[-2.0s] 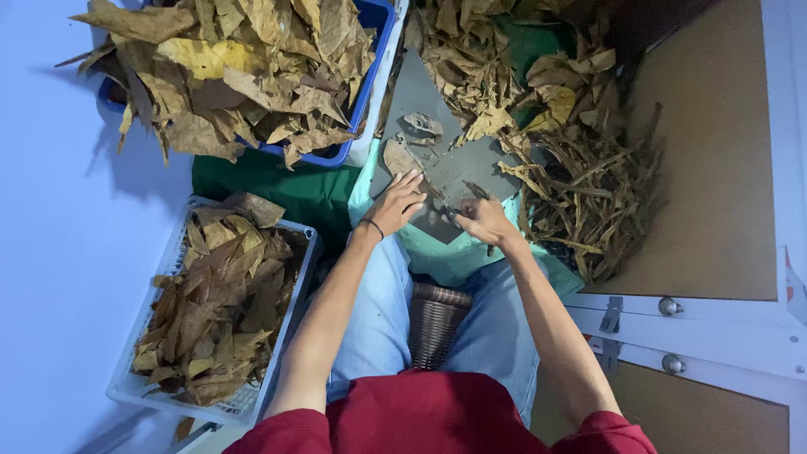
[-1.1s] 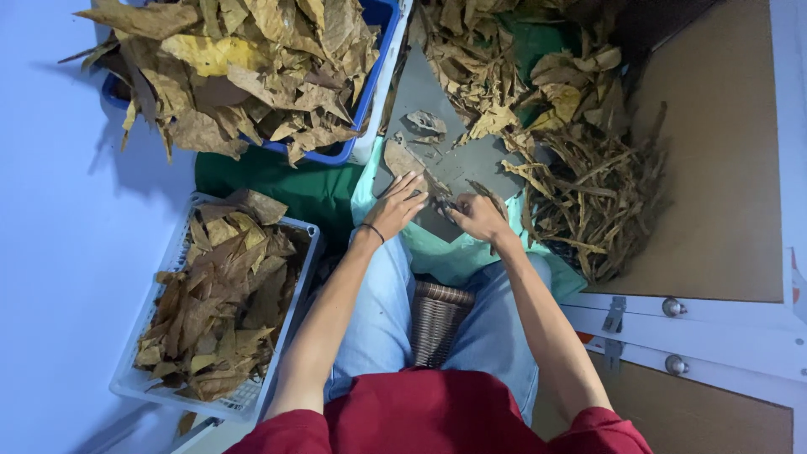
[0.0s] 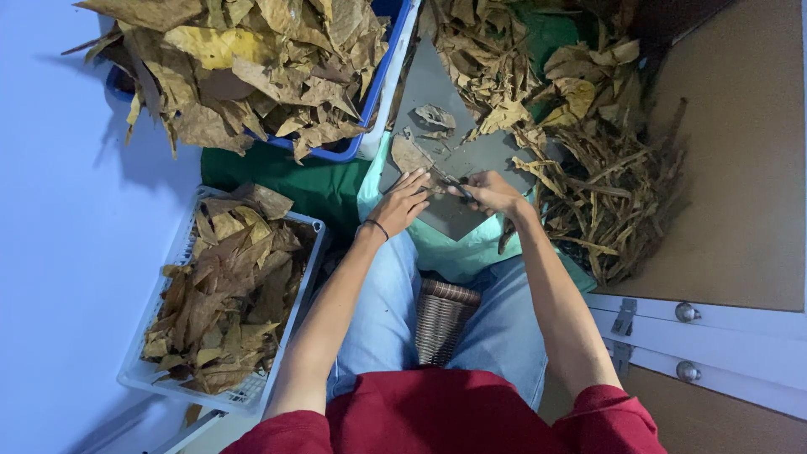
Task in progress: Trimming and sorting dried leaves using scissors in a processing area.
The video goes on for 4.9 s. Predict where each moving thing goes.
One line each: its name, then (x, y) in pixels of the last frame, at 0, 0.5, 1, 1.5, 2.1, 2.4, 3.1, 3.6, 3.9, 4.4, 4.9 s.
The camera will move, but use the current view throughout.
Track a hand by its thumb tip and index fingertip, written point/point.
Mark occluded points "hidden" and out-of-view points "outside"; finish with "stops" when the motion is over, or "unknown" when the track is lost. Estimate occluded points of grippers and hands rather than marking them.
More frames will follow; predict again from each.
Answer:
black-handled scissors: (456, 185) (456, 183) (452, 180) (445, 176) (442, 171) (438, 170) (436, 165) (436, 166) (432, 164) (423, 160) (423, 157)
left hand: (429, 201)/(434, 186) (432, 198)/(433, 184) (432, 189)/(433, 183) (431, 200)/(433, 185) (432, 205)/(435, 190) (431, 204)/(435, 190) (434, 202)/(438, 186) (430, 198)/(430, 178) (421, 195)/(418, 171) stops
right hand: (463, 189)/(468, 200) (459, 192)/(467, 199) (451, 185)/(461, 193) (447, 181)/(455, 188) (438, 172)/(448, 183) (438, 170)/(445, 178) (435, 166)/(442, 175) (435, 168)/(442, 174) (431, 167)/(439, 175) (428, 165)/(438, 169) (426, 163)/(436, 165)

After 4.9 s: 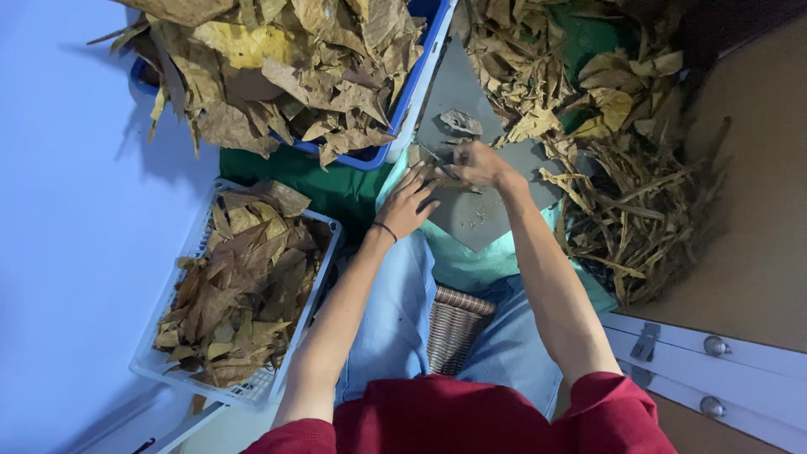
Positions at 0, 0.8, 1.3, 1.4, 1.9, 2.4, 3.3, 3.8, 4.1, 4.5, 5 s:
black-handled scissors: (448, 165) (496, 188) (501, 192) (511, 190) (490, 204) stops
tan dried leaf: (420, 161) (440, 176) (443, 178) (444, 179) (443, 178) (450, 180) (432, 167) (435, 146) (473, 118) (430, 3) outside
crumpled grey leaf piece: (460, 124) (460, 124) (460, 124) (460, 124) (460, 124) (460, 124) (464, 123) (484, 116) (488, 107) (437, 26) outside
thin leaf stem strip: hidden (493, 176) (493, 176) (493, 176) (522, 173) (698, 148) hidden hidden hidden hidden hidden
left hand: (443, 200)/(441, 179) (442, 197)/(440, 186) (444, 198)/(441, 189) (443, 198)/(440, 188) (442, 198)/(440, 188) (449, 199)/(444, 187) (437, 182)/(418, 159) (439, 163)/(430, 162) (478, 134)/(480, 126) (435, 49)/(429, 51) outside
right hand: (450, 170)/(460, 173) (497, 203)/(511, 197) (500, 209)/(513, 203) (510, 202)/(525, 199) (485, 176)/(484, 170) (667, 155)/(671, 143) (469, 123)/(477, 115) (486, 128)/(493, 126) (492, 130)/(502, 130) (441, 59)/(456, 44) outside

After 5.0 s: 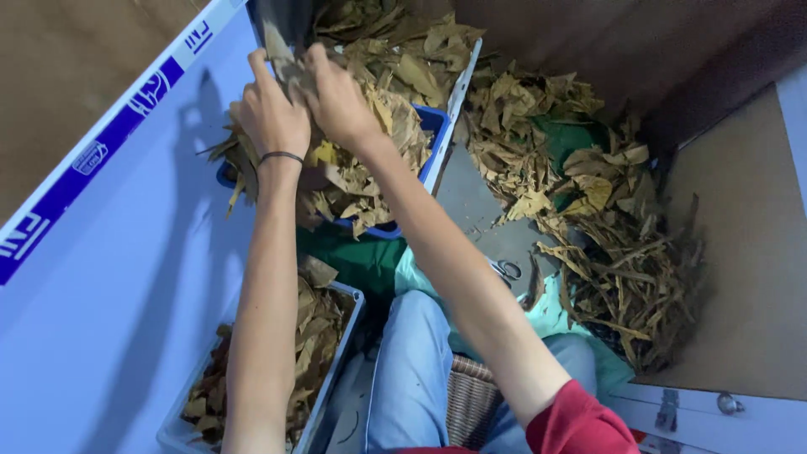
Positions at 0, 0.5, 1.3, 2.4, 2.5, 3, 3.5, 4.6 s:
crumpled grey leaf piece: (298, 81) (299, 93) (301, 110) stops
yellow-brown veined dried leaf: hidden hidden hidden (580, 130) (569, 141) (485, 227) (470, 255) (476, 265)
left hand: (285, 82)/(269, 58) (360, 54)/(355, 29) (533, 132)/(535, 120) (579, 125)/(585, 124) (567, 139)/(574, 130) (474, 212)/(468, 205) (448, 278)/(450, 274) (471, 259)/(472, 257)
right hand: (294, 82)/(307, 69) (387, 76)/(393, 73) (573, 127)/(580, 117) (583, 138)/(594, 125) (571, 154)/(578, 136) (503, 251)/(509, 244) (497, 245)/(504, 250) (501, 245)/(501, 246)

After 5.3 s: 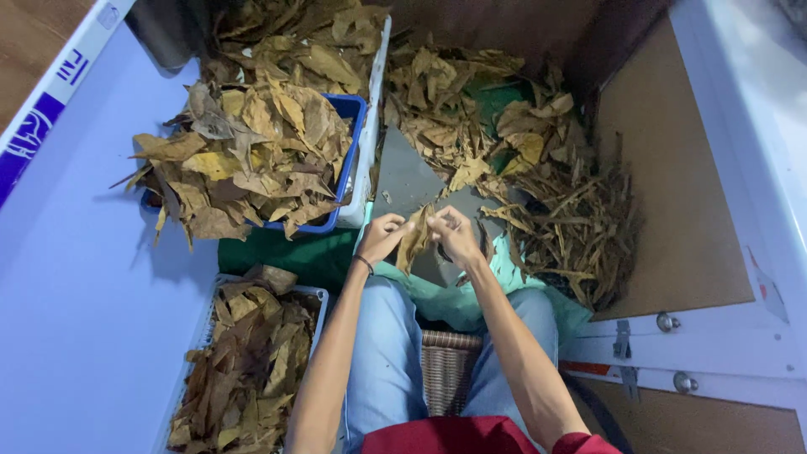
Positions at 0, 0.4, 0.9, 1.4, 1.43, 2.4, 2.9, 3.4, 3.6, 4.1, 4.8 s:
black-handled scissors: (443, 252) (443, 252) (443, 252) (443, 252) (443, 252) (443, 252) (446, 240) (465, 244) (456, 248) (440, 233) (450, 233)
yellow-brown veined dried leaf: (414, 237) (410, 242) (412, 232) (408, 229) (407, 228) (386, 218) stops
left hand: (413, 226)/(408, 224) (413, 215)/(412, 217) (409, 198)/(405, 206) (414, 219)/(413, 206) (415, 219)/(414, 206) (417, 227)/(425, 206) (423, 232)/(427, 211) stops
right hand: (425, 220)/(430, 222) (422, 220)/(428, 223) (427, 206)/(432, 209) (424, 193)/(430, 202) (424, 194)/(430, 202) (431, 210)/(443, 202) (445, 248)/(452, 239) (461, 255)/(475, 253) (452, 251)/(458, 255) (438, 229)/(447, 241) (447, 239)/(460, 238)

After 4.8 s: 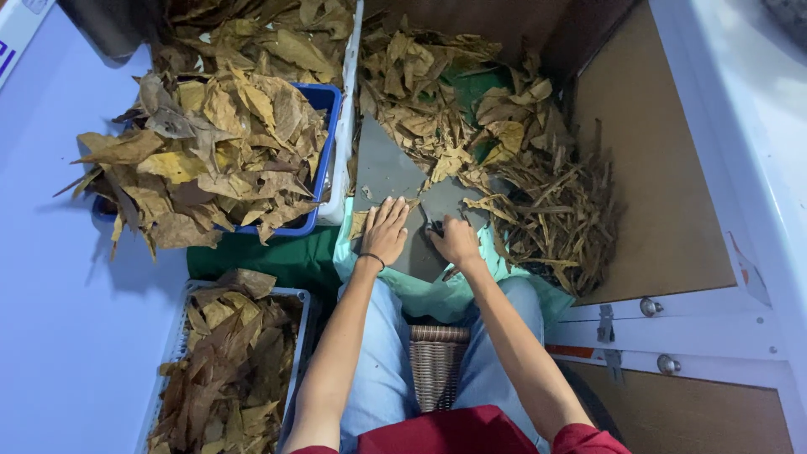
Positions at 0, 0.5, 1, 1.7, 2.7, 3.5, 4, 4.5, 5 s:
black-handled scissors: (434, 227) (435, 221) (435, 221) (435, 221) (435, 221) (438, 223) (445, 245) (436, 262) (429, 258)
yellow-brown veined dried leaf: (369, 219) (369, 218) (365, 217) (364, 216) (370, 218) (385, 213) stops
left hand: (405, 229)/(408, 205) (406, 226)/(409, 202) (405, 226)/(408, 203) (405, 224)/(407, 202) (408, 239)/(406, 210) (414, 243)/(409, 234) (410, 247)/(410, 237) (404, 250)/(401, 246) (401, 247)/(398, 241)
right hand: (431, 234)/(444, 231) (470, 167)/(466, 164) (460, 161)/(459, 162) (460, 163)/(459, 160) (500, 181)/(502, 172) (440, 234)/(450, 229) (439, 245)/(444, 253) (429, 256)/(442, 270) (421, 250)/(431, 268)

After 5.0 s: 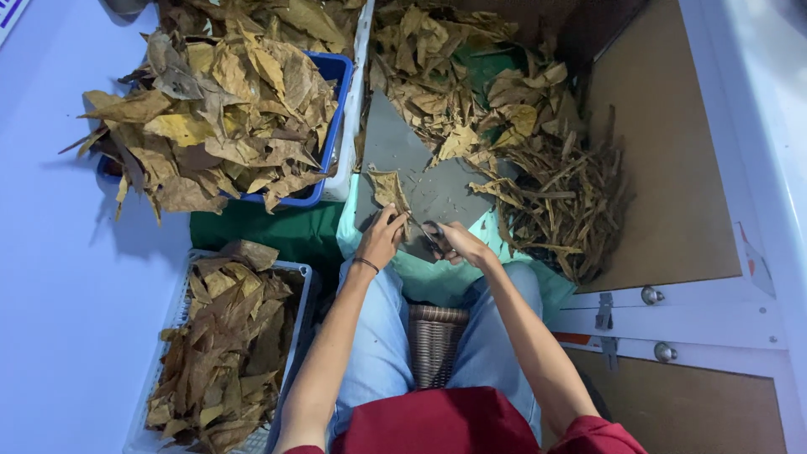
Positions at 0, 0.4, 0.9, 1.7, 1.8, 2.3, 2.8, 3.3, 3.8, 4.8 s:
black-handled scissors: (434, 237) (424, 232) (416, 229) (420, 229) (419, 228) (411, 225) (405, 224) (405, 220) (403, 219) (406, 212)
right hand: (426, 228)/(435, 247) (422, 225)/(430, 241) (413, 222)/(415, 238) (415, 222)/(419, 241) (416, 222)/(422, 241) (412, 220)/(411, 238) (410, 226)/(411, 236) (404, 220)/(410, 231) (407, 222)/(416, 226) (404, 214)/(415, 221)

